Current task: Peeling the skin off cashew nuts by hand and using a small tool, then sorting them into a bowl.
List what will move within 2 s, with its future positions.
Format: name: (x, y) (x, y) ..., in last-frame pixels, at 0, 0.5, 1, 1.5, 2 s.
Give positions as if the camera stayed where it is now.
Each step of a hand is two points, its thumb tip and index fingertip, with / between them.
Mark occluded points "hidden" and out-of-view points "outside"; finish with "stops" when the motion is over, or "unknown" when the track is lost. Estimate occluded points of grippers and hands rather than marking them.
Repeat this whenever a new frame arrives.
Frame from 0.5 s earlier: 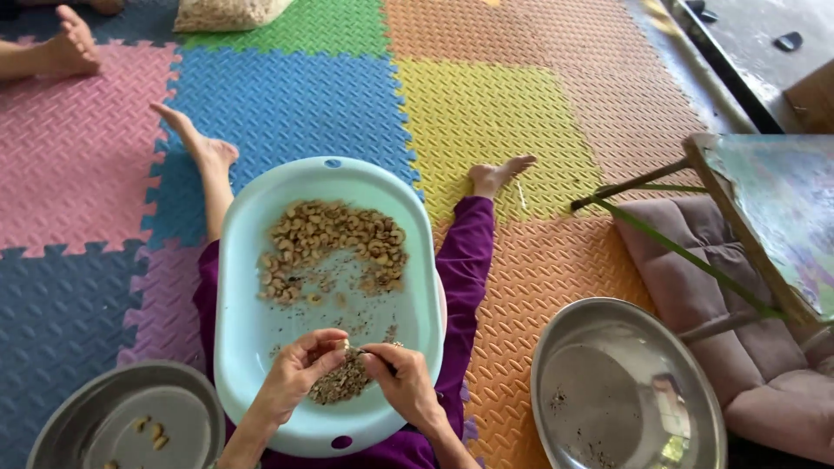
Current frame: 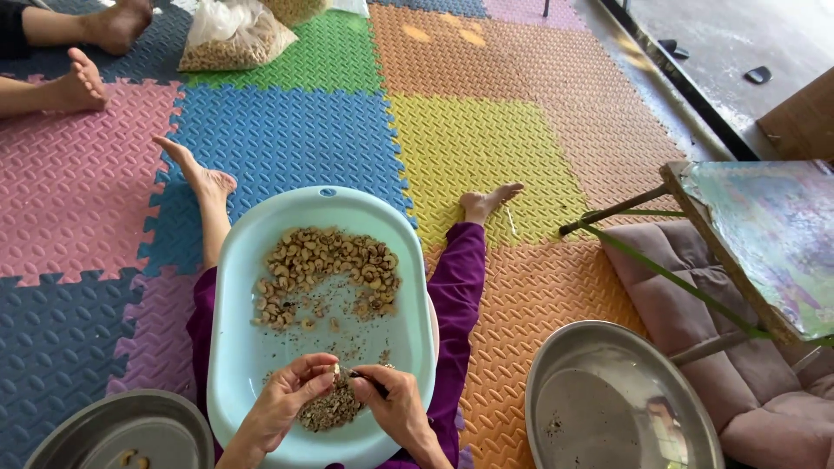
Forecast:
pale cashew nut: (336, 370) (354, 365) (350, 364) stops
left hand: (327, 381)/(336, 361) (349, 378)/(356, 360) stops

